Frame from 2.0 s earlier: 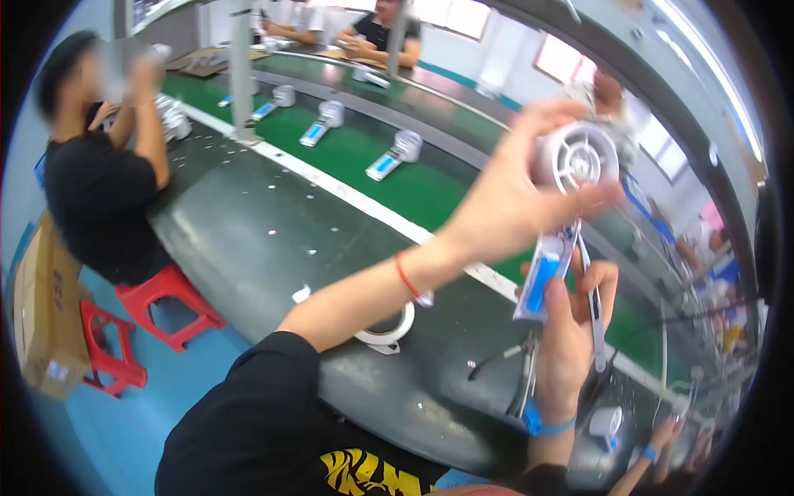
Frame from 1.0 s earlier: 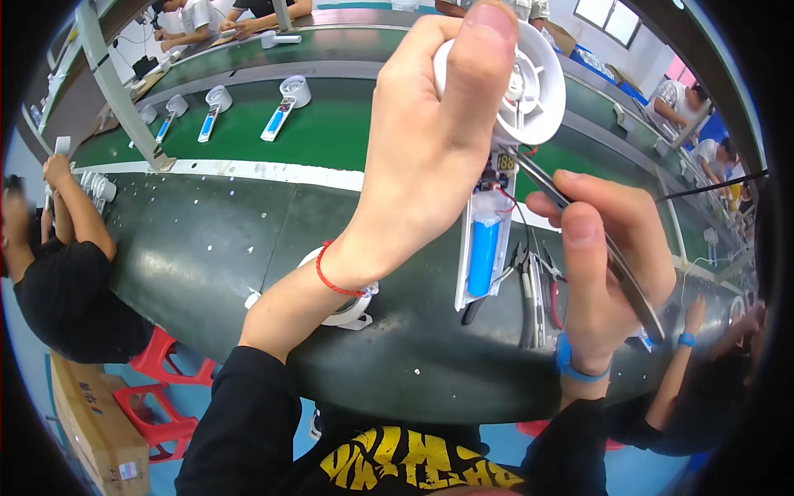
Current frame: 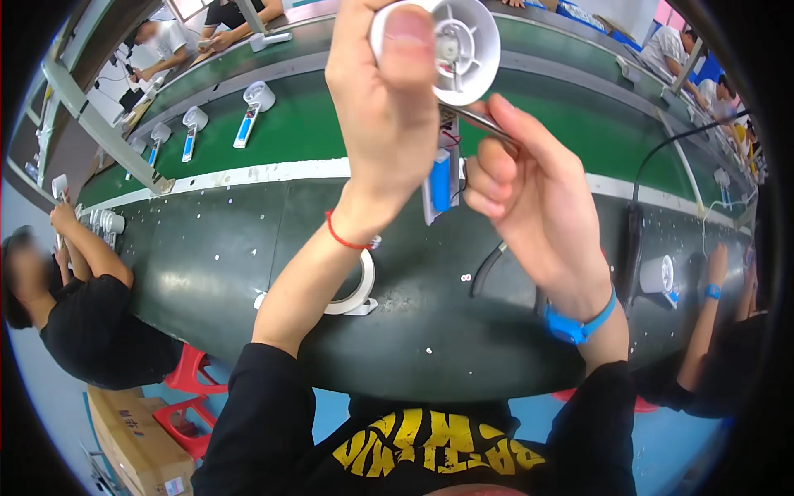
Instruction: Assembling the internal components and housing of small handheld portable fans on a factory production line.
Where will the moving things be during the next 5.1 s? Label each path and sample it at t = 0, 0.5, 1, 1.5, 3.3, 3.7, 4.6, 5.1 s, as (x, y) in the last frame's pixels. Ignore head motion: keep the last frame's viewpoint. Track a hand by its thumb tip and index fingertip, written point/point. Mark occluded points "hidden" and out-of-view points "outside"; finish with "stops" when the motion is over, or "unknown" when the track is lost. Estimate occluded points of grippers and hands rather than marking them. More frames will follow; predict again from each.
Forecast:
white handheld fan with blue battery and digit display: (443, 118) (433, 136) (436, 140) (430, 139) hidden (373, 91) stops
white handheld fan with blue battery: (661, 280) (661, 280) (661, 280) (661, 280) (661, 280) (693, 283) (428, 116) (463, 134)
metal tweezers: (484, 125) (556, 128) (550, 132) (564, 140) hidden hidden (557, 167) (577, 173)
left hand: (384, 4)/(423, 7) (373, 2)/(483, 48) (379, 6)/(477, 52) outside/(485, 44) (594, 198)/(594, 184) (640, 273)/(663, 241) (352, 21)/(463, 37) (392, 27)/(474, 60)
right hand: (518, 97)/(467, 110) (555, 95)/(510, 103) (524, 106)/(495, 116) (543, 143)/(524, 125) (721, 82)/(699, 90) (702, 127)/(684, 148) (519, 149)/(511, 123) (538, 142)/(525, 135)

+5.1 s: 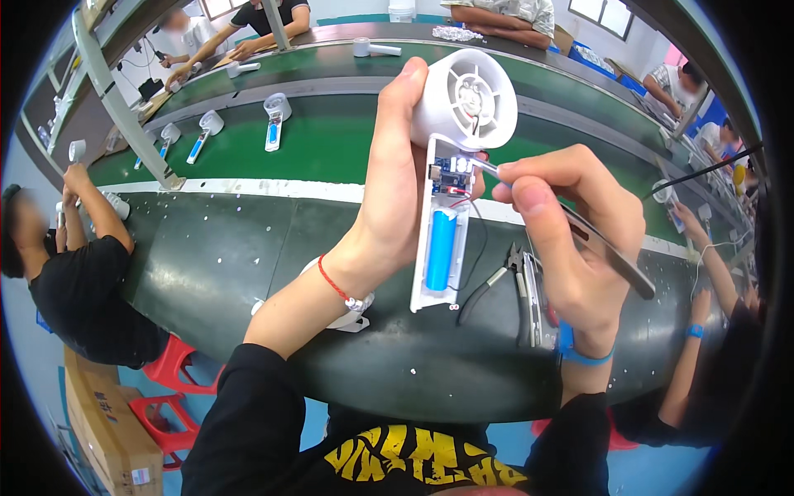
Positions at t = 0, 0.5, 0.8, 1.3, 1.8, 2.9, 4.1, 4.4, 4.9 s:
white handheld fan with blue battery: (454, 176) (457, 187) (450, 179) (455, 171) (445, 164) (722, 406) hidden (639, 330) (585, 304)
metal tweezers: (564, 217) (566, 223) (538, 197) (503, 172) (530, 163) (544, 266) stops
left hand: (404, 63)/(478, 102) (404, 73)/(471, 110) (386, 75)/(455, 111) (373, 56)/(476, 104) (406, 76)/(492, 115) (651, 370)/(668, 279) (568, 314)/(579, 290) (543, 320)/(559, 307) (580, 298)/(567, 271)
right hand: (528, 186)/(517, 179) (529, 194)/(510, 185) (528, 159)/(484, 166) (518, 144)/(484, 153) (512, 144)/(501, 160) unknown

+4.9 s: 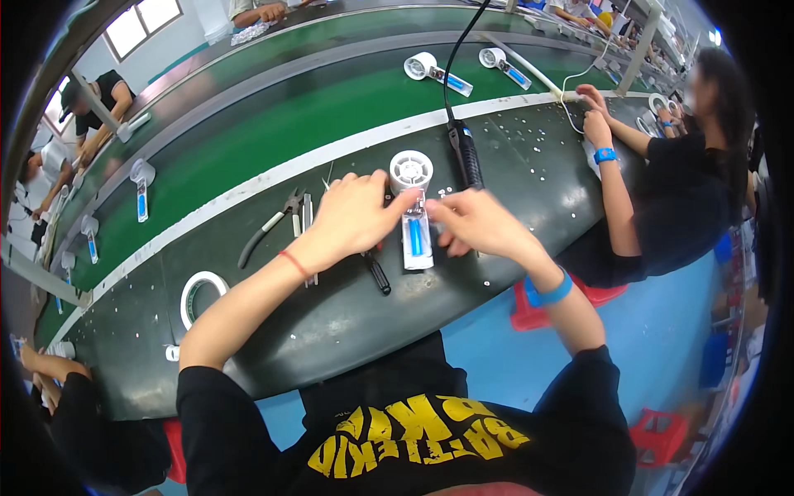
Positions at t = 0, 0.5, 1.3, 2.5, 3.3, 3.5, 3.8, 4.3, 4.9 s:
white handheld fan with blue battery: (414, 206) (430, 187) (451, 182) (453, 180) (453, 180) (453, 177) (434, 191) (426, 193) (437, 189)
black corded electric screwdriver: (466, 159) (519, 131) (498, 86) (494, 94) (493, 92) (489, 93) (474, 93) (471, 74) (466, 95)
left hand: (405, 203)/(382, 186) (445, 202)/(425, 167) (445, 205)/(431, 174) (448, 201)/(431, 175) (447, 201)/(431, 175) (448, 201)/(431, 174) (438, 202)/(423, 169) (432, 199)/(423, 167) (440, 199)/(426, 164)
right hand: (431, 196)/(441, 213) (532, 105)/(506, 105) (554, 62)/(468, 72) (573, 80)/(466, 74) (564, 81)/(470, 92) (566, 83)/(461, 99) (529, 68)/(423, 100) (527, 63)/(428, 108) (516, 61)/(428, 102)

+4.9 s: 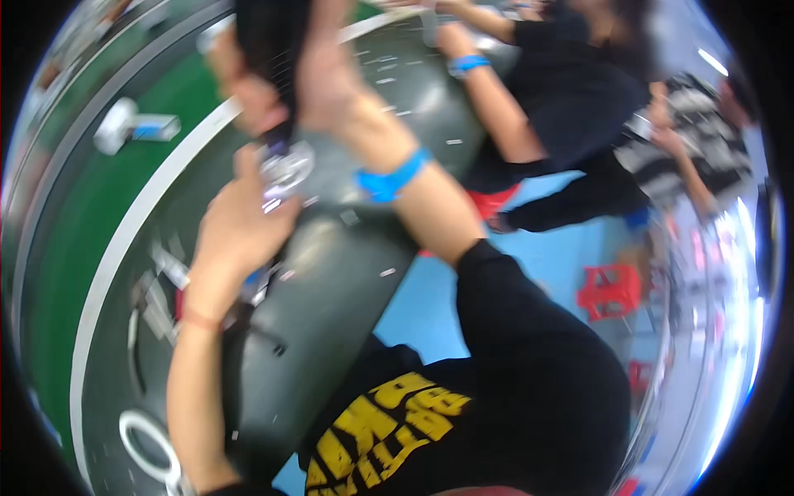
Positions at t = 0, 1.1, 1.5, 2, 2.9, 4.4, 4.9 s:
white handheld fan with blue battery: (283, 188) (309, 164) (308, 164) (307, 163) (322, 146) (336, 127) (337, 127)
black corded electric screwdriver: (273, 56) (369, 33) (350, 34) (350, 30) (344, 29) hidden hidden
left hand: (291, 201)/(258, 161) (310, 200)/(275, 168) (309, 199)/(274, 166) (307, 201)/(273, 167) (318, 188)/(280, 155) (348, 168)/(302, 108) (345, 170)/(303, 113)
right hand: outside/(221, 90) (500, 10)/(311, 4) (497, 4)/(299, 20) (491, 1)/(299, 18) outside/(345, 20) unknown

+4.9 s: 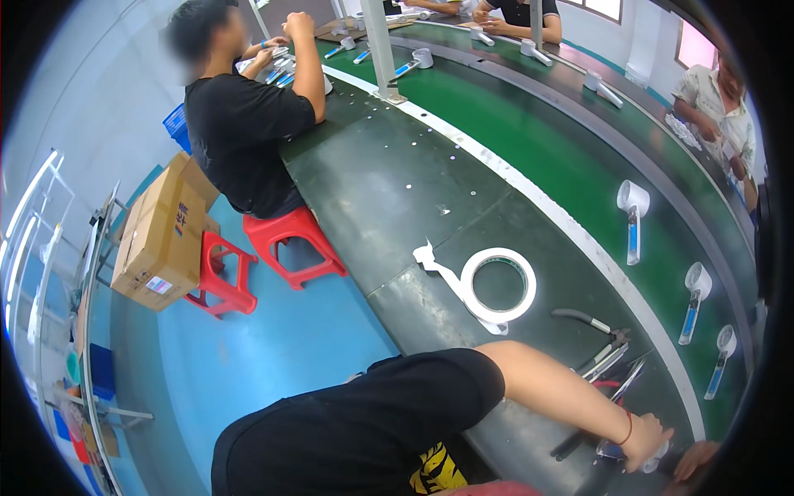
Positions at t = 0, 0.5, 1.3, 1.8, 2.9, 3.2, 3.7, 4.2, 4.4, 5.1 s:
white handheld fan with blue battery: (648, 456) (660, 443) (394, 433) hidden hidden hidden (607, 494) outside (576, 479) (535, 485)
black corded electric screwdriver: hidden hidden (677, 463) (632, 476) stops
left hand: (619, 468)/(661, 428) (645, 460)/(680, 422) unknown

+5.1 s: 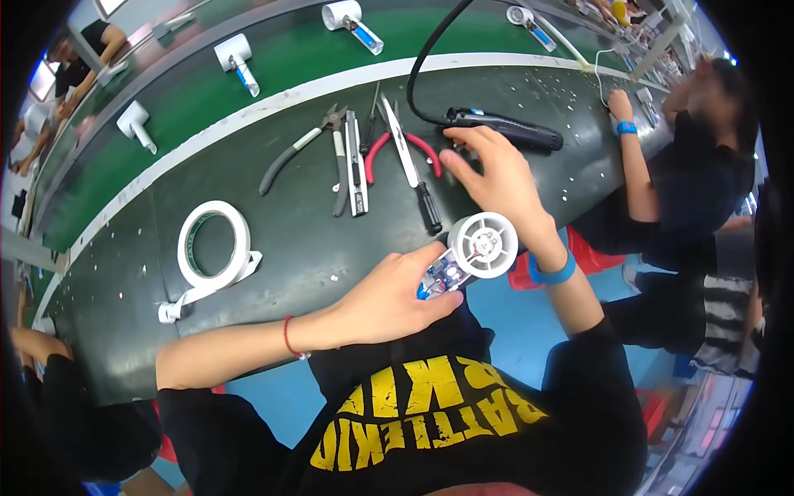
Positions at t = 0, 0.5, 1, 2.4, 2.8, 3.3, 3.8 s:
white handheld fan with blue battery: (457, 263) (447, 251) (440, 233) (422, 219) (432, 220) stops
metal tweezers: (398, 140) (388, 114) (402, 190) (455, 225) (455, 226) (463, 231) (461, 241)
left hand: (461, 299)/(448, 280) (453, 289)/(437, 272) (449, 266)/(442, 244) (436, 245)/(421, 232) (441, 242)/(431, 231) (436, 250)/(427, 229) (439, 252)/(429, 236)
right hand: (448, 157)/(454, 134) (402, 124)/(411, 119) (436, 160)/(425, 142) (481, 248)/(476, 226) (479, 235)/(471, 229) (485, 226)/(474, 250) (482, 230)/(488, 267)

